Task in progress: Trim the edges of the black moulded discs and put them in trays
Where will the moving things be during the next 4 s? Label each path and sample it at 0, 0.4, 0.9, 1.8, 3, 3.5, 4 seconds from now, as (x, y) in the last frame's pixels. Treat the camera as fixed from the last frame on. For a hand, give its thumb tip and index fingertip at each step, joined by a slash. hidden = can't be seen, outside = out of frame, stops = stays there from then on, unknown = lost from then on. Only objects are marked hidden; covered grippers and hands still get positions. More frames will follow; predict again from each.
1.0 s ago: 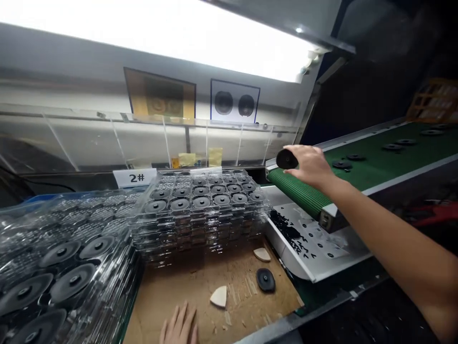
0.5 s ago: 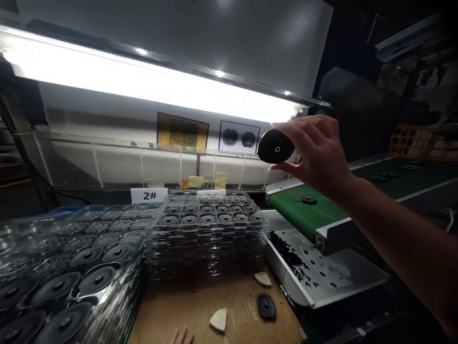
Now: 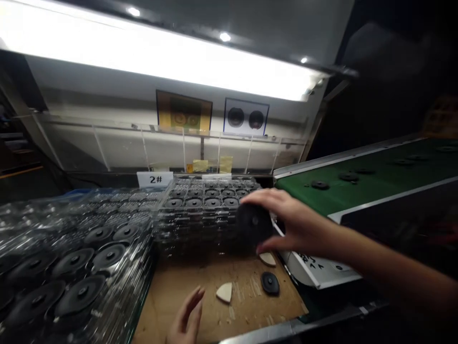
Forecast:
black moulded disc: (254, 224) (238, 306) (233, 267) (230, 259) (218, 264) (225, 257) (217, 259)
cream wedge-shaped pad: (225, 292) (225, 292) (225, 292) hidden (222, 269) (237, 260) (238, 288)
right hand: (257, 248)/(243, 203) outside/(230, 287) (244, 282)/(238, 257) (246, 276)/(237, 266) (221, 258)/(213, 259) (239, 252)/(233, 251) (237, 286)/(236, 280)

